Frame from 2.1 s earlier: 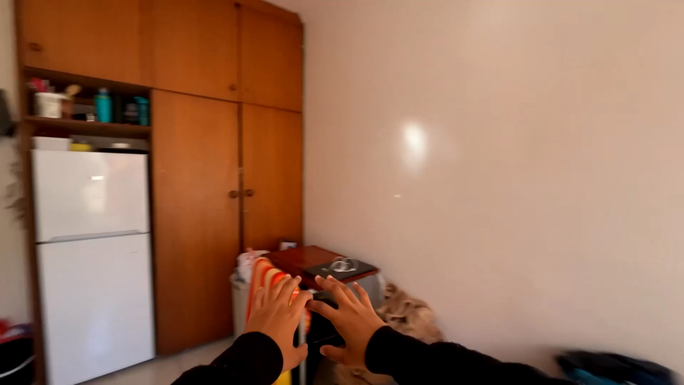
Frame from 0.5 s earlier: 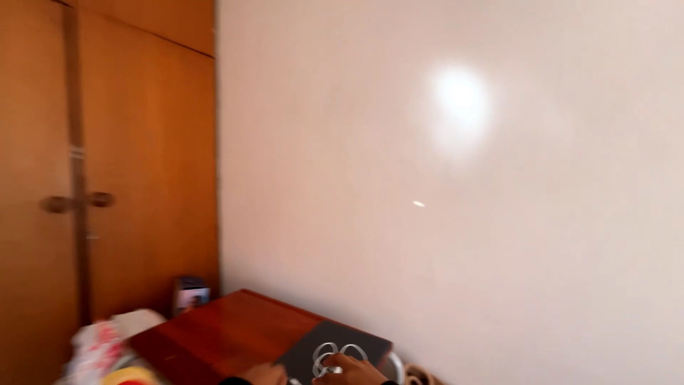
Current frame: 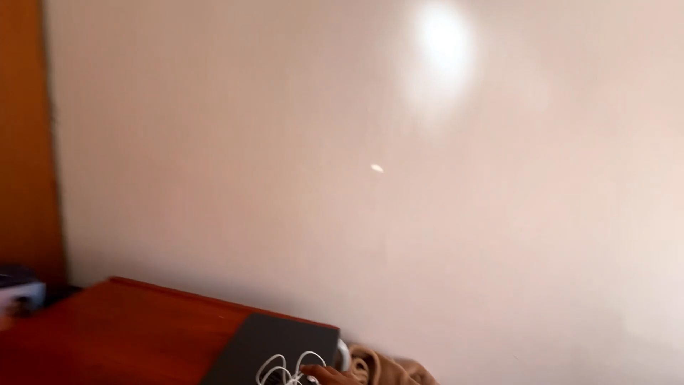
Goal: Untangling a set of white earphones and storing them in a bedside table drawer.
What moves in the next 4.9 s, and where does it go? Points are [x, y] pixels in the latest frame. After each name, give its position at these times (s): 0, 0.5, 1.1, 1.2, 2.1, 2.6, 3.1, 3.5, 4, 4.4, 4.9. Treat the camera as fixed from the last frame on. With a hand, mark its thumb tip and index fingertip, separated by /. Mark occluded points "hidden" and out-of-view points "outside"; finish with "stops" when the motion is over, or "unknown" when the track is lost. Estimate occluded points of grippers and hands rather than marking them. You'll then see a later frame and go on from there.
white wired earphones: [302, 366] [333, 383] [352, 307] [348, 299] [384, 287] [353, 286] [377, 329] [397, 306] [383, 298] [369, 274] [390, 266]

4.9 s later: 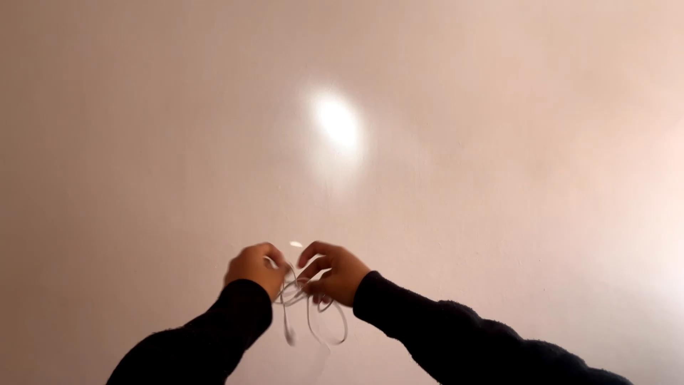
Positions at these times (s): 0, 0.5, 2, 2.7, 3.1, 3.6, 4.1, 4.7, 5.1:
white wired earphones: [301, 294] [243, 264] [272, 285] [292, 288] [295, 280] [291, 274] [295, 281] [288, 290] [292, 298]
left hand: [287, 266]/[280, 272] [167, 246]/[212, 254] [248, 257]/[265, 241] [275, 268]/[269, 250] [284, 263]/[284, 256] [285, 271]/[276, 254] [285, 268]/[290, 264] [285, 275]/[278, 279] [283, 287]/[283, 288]
right hand: [303, 289]/[301, 271] [352, 271]/[350, 263] [318, 233]/[301, 242] [304, 271]/[304, 265] [304, 262]/[307, 259] [302, 262]/[304, 262] [310, 265]/[313, 268] [292, 275]/[286, 278] [294, 288]/[297, 284]

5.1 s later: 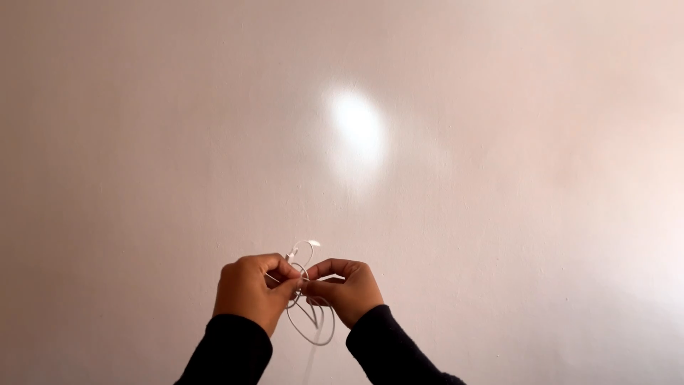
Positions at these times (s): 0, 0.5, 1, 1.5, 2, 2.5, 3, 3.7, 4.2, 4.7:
white wired earphones: [303, 293] [299, 291] [294, 290] [288, 296] [247, 292] [251, 309] [274, 303] [281, 306] [251, 316] [265, 311]
left hand: [296, 281]/[295, 282] [280, 280]/[285, 281] [251, 261]/[256, 261] [295, 294]/[287, 286] [204, 275]/[206, 284] [241, 277]/[248, 281] [271, 272]/[285, 275] [258, 279]/[262, 274] [231, 308]/[223, 308] [270, 288]/[269, 304]
right hand: [306, 283]/[308, 279] [318, 272]/[310, 272] [320, 278]/[312, 286] [315, 262]/[298, 273] [322, 279]/[337, 296] [315, 262]/[300, 280] [291, 299]/[292, 301] [292, 293]/[294, 297] [304, 280]/[297, 285] [278, 292]/[274, 285]

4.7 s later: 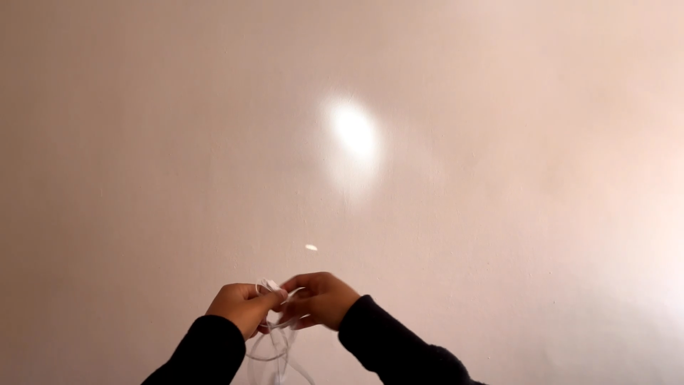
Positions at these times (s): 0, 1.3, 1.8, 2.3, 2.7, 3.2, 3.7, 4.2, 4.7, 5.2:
white wired earphones: [273, 319] [402, 323] outside outside [681, 380] [521, 310] [496, 292] [394, 279] [376, 279] [322, 271]
left hand: [276, 296]/[276, 312] [341, 280]/[357, 288] [611, 335]/[648, 375] outside [683, 349]/[683, 343] [458, 234]/[461, 244] [382, 329]/[387, 324] [345, 233]/[349, 241] [270, 237]/[271, 237] [257, 236]/[262, 249]
right hand: [285, 300]/[281, 293] [508, 356]/[520, 370] outside outside outside/[670, 327] [558, 292]/[560, 289] [508, 233]/[509, 242] [394, 252]/[397, 260] [427, 277]/[430, 276] [466, 357]/[465, 338]

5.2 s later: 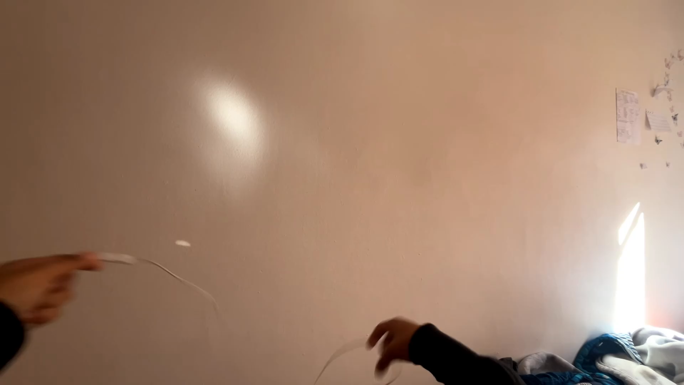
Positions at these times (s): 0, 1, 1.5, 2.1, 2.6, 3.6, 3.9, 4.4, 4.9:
white wired earphones: [203, 297] [441, 321] outside outside outside outside outside outside outside
left hand: [86, 254]/[95, 274] outside/[358, 372] [649, 339]/outside outside outside outside outside outside outside
right hand: [379, 370]/[372, 349] [496, 274]/[512, 311] outside outside outside outside outside outside outside

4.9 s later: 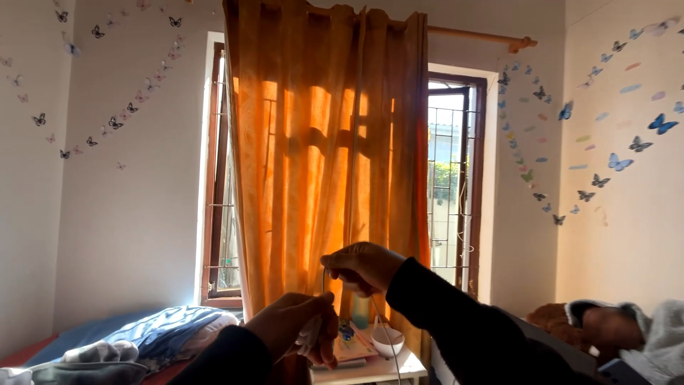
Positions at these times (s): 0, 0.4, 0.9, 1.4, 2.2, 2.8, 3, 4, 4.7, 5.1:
white wired earphones: [312, 329] [275, 265] [311, 298] [329, 271] [312, 248] [321, 273] [315, 261] [317, 263] [331, 277] [323, 287]
left hand: [322, 288]/[330, 329] [271, 241]/[287, 247] [316, 285]/[328, 303] [325, 259]/[333, 277] [305, 234]/[323, 238] [327, 264]/[329, 278] [315, 250]/[315, 260] [309, 255]/[313, 257] [328, 267]/[333, 283] [318, 280]/[327, 285]
right hand: [323, 261]/[338, 281] [302, 302]/[309, 321] [313, 267]/[311, 272] [334, 265]/[330, 273] [327, 270]/[324, 277] [326, 264]/[321, 269] [326, 263]/[317, 266] [331, 256]/[333, 266] [338, 252]/[330, 254] [333, 296]/[330, 298]

